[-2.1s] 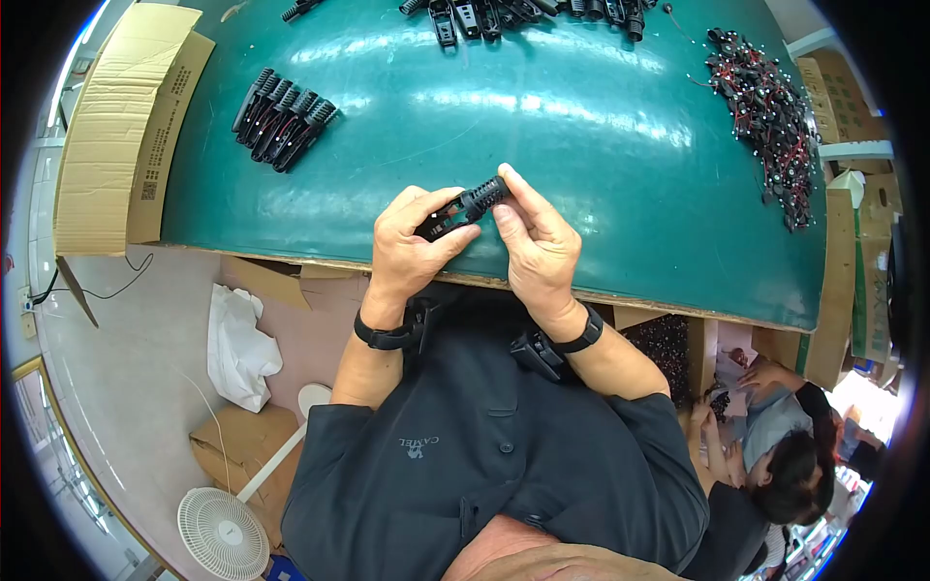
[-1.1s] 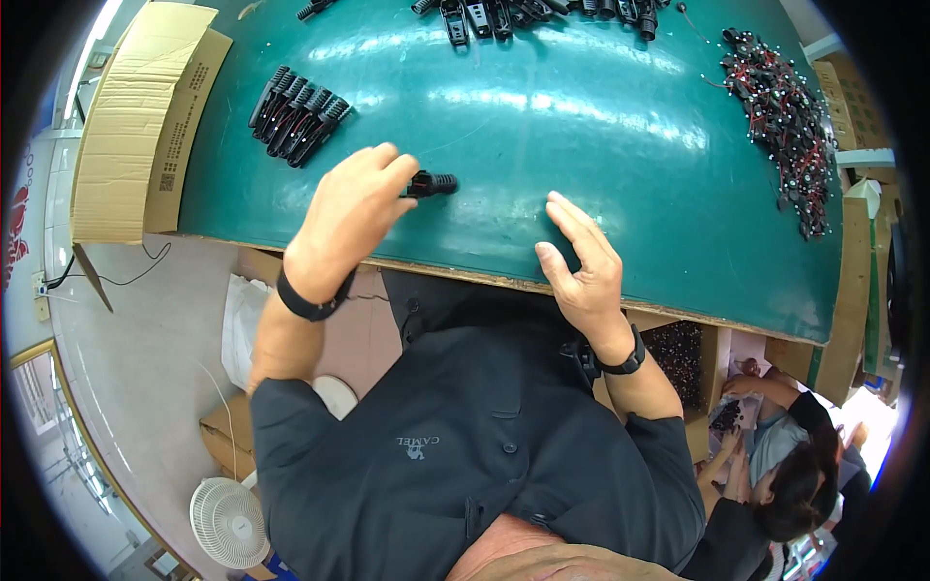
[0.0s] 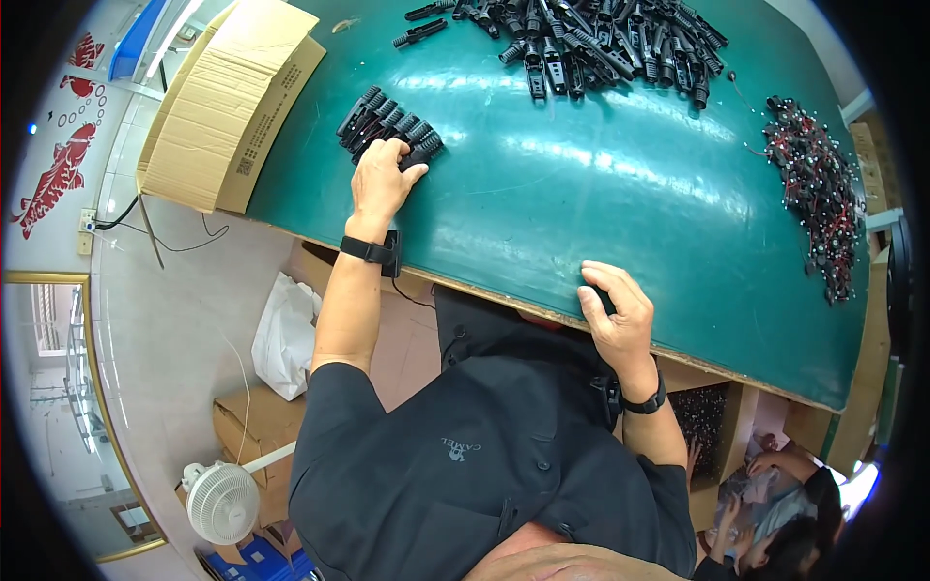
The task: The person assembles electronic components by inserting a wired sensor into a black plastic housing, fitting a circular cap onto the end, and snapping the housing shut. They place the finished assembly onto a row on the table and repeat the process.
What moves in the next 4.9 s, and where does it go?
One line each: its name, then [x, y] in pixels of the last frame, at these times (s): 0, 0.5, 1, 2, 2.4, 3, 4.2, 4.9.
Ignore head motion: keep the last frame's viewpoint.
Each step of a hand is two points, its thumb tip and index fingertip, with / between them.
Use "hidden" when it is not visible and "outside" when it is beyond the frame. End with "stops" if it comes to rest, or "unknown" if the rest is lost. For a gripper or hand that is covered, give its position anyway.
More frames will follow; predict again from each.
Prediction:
black ribbed plastic housing: [607, 58] [607, 58] [602, 57] [508, 209] [513, 206] [525, 235] [519, 246] [522, 249]
round black sensor with red wire: hidden hidden hidden [813, 269] [805, 273] [647, 227] hidden hidden
left hand: [420, 170]/[403, 152] [420, 167]/[402, 153] [477, 213]/[461, 190] [516, 206]/[511, 183] [514, 210]/[509, 181] [538, 256]/[533, 216] [530, 270]/[520, 228] [530, 273]/[522, 232]
right hand: [585, 289]/[590, 273] [580, 299]/[581, 277] [612, 92]/[624, 79] [802, 255]/[810, 255] [795, 263]/[804, 264] [639, 235]/[648, 208] [557, 299]/[555, 293] [559, 300]/[554, 293]

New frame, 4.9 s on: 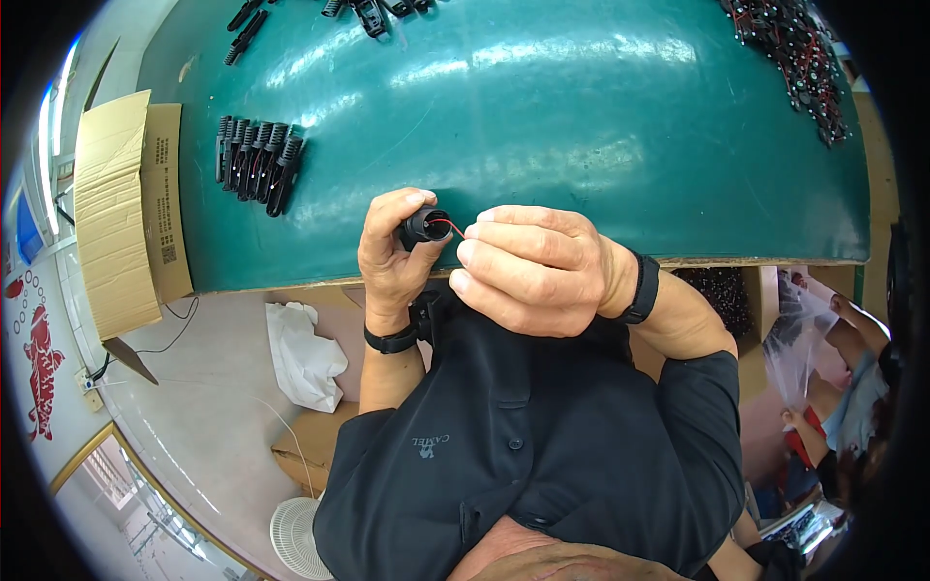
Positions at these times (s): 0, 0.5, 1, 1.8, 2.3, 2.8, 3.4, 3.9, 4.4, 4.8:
black ribbed plastic housing: [417, 228] [420, 227] [433, 218] [436, 222] [438, 226] [441, 218] [406, 201] [357, 193] [322, 187] [296, 181]
round black sensor with red wire: hidden hidden [486, 186] [493, 186] [490, 196] [492, 181] [453, 167] hidden hidden hidden
left hand: [453, 233]/[418, 199] [455, 235]/[421, 200] [464, 228]/[430, 186] [472, 231]/[445, 190] [471, 239]/[447, 193] [479, 232]/[453, 188] [432, 216]/[407, 174] [404, 163]/[401, 166] [345, 197]/[329, 172] [316, 183]/[291, 169]
right hand: [481, 275]/[464, 278] [475, 268]/[458, 271] [493, 199]/[479, 179] [497, 202]/[481, 165] [495, 210]/[477, 176] [490, 216]/[487, 154] [505, 218]/[510, 145] [507, 220]/[498, 175] stops

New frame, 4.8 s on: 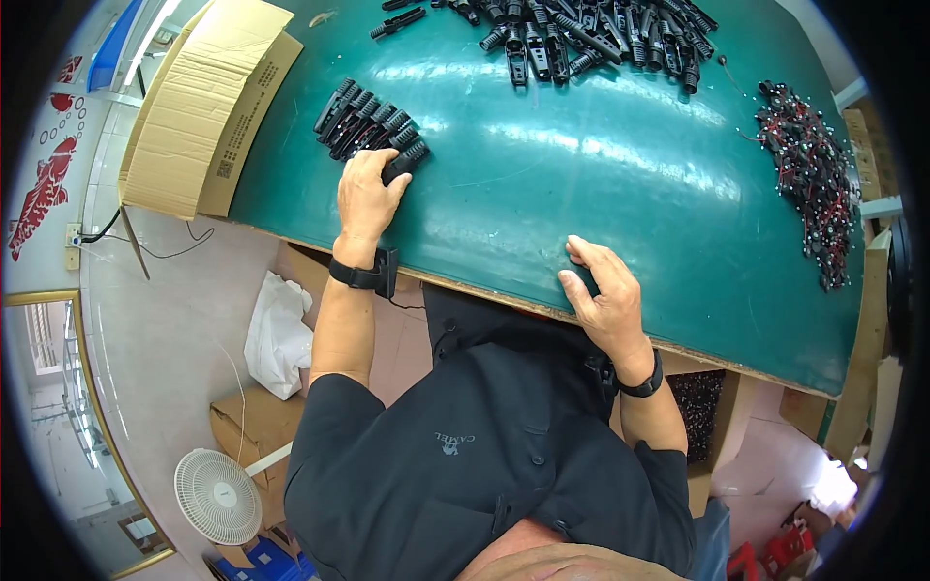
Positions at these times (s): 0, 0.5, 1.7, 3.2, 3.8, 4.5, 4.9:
black ribbed plastic housing: hidden hidden [521, 190] [516, 194] [532, 224] [533, 233] [535, 239]
round black sensor with red wire: hidden hidden hidden [816, 290] [712, 236] [644, 230] [664, 234]
left hand: [407, 177]/[394, 154] [404, 170]/[393, 157] [520, 192]/[531, 180] [529, 222]/[521, 186] [542, 249]/[537, 206] [539, 259]/[537, 221] [540, 261]/[538, 223]
right hand: [566, 275]/[573, 240] [563, 255]/[561, 218] [660, 245]/[669, 230] [816, 279]/[825, 273] [712, 240]/[711, 220] [638, 228]/[632, 206] [649, 241]/[652, 213]

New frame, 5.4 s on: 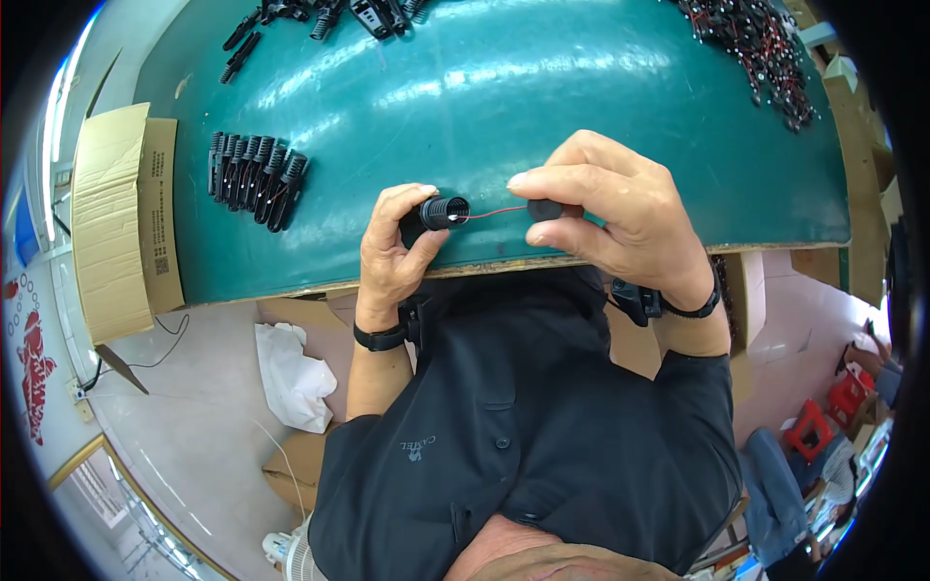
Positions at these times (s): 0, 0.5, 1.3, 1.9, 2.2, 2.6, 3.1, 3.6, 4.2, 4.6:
black ribbed plastic housing: [429, 216] [426, 219] [426, 219] [439, 215] [449, 216] [453, 216] [454, 217] stops
round black sensor with red wire: [545, 208] [511, 222] [492, 221] [505, 194] [499, 193] [498, 190] [497, 192] [499, 195] stops
left hand: [448, 234]/[429, 191] [447, 237]/[426, 193] [448, 238]/[428, 194] [453, 235]/[435, 189] [460, 235]/[445, 191] [463, 238]/[450, 193] [464, 241]/[452, 194] [466, 241]/[452, 201] stops
right hand: [531, 240]/[518, 182] [503, 248]/[493, 201] [485, 242]/[471, 200] [496, 212]/[490, 175] [495, 209]/[486, 175] [498, 205]/[489, 178] [503, 207]/[487, 180] [511, 206]/[492, 187] [509, 210]/[496, 190] [511, 211]/[502, 184]

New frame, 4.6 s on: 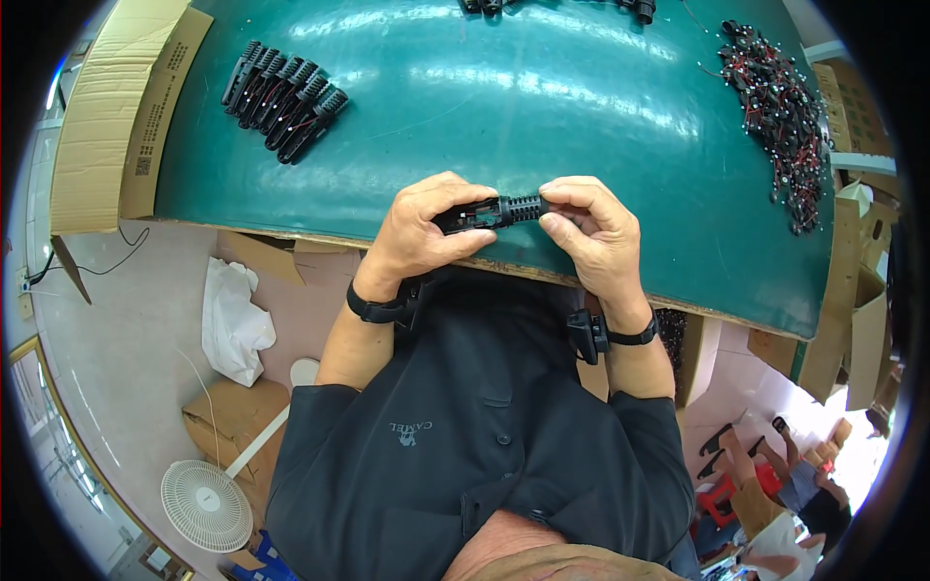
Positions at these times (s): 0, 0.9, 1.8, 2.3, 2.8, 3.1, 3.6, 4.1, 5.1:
black ribbed plastic housing: [490, 214] [491, 208] [426, 160] [402, 164] [383, 164] [339, 139] [322, 99] [310, 102] [310, 102]
right hand: [543, 221]/[545, 193] [535, 221]/[537, 187] [524, 232]/[530, 193] [521, 231]/[525, 197] [498, 229]/[496, 187] unknown

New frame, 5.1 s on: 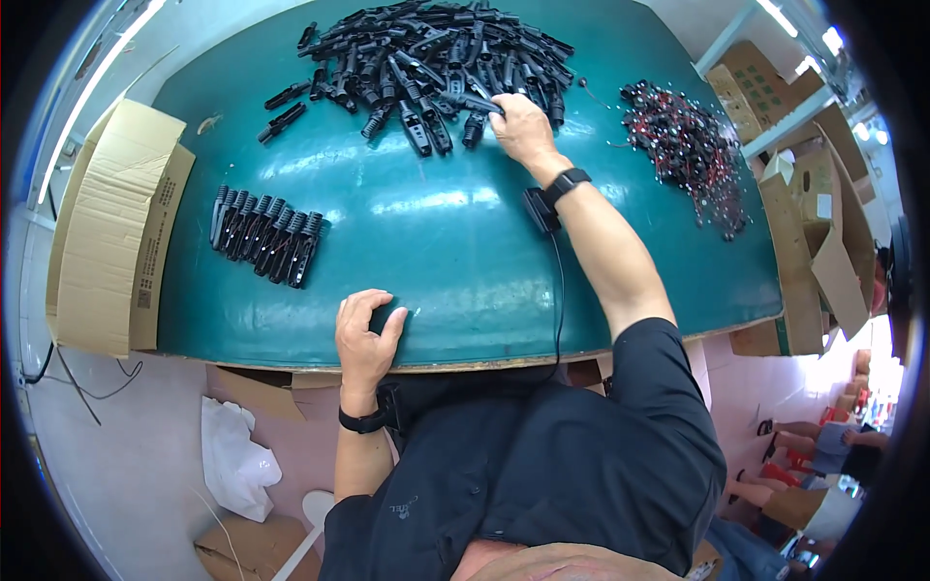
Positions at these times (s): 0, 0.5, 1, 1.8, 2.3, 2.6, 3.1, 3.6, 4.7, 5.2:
black ribbed plastic housing: [471, 102] [443, 292] [392, 307] [434, 304] [426, 317] [427, 319] [428, 321] [445, 320] [443, 324] [443, 328]
round black sensor with red wire: hidden hidden [718, 225] [610, 254] [511, 302] [488, 317] [485, 324] [488, 305] [477, 300] [478, 307]
left hand: [397, 313]/[385, 301] [426, 277]/[419, 255] [394, 292]/[380, 277] [446, 312]/[422, 275] [440, 322]/[413, 301] [439, 325]/[413, 305] [439, 327]/[415, 307] [448, 331]/[434, 301] [454, 341]/[434, 310] [455, 343]/[436, 313]
right hand: [488, 121]/[488, 109] [475, 317]/[478, 296] [708, 226]/[716, 221] [590, 252]/[592, 240] [497, 309]/[505, 287] [481, 326]/[486, 304] [479, 333]/[482, 311] [481, 321]/[483, 298] [485, 306]/[470, 289] [484, 313]/[468, 295]

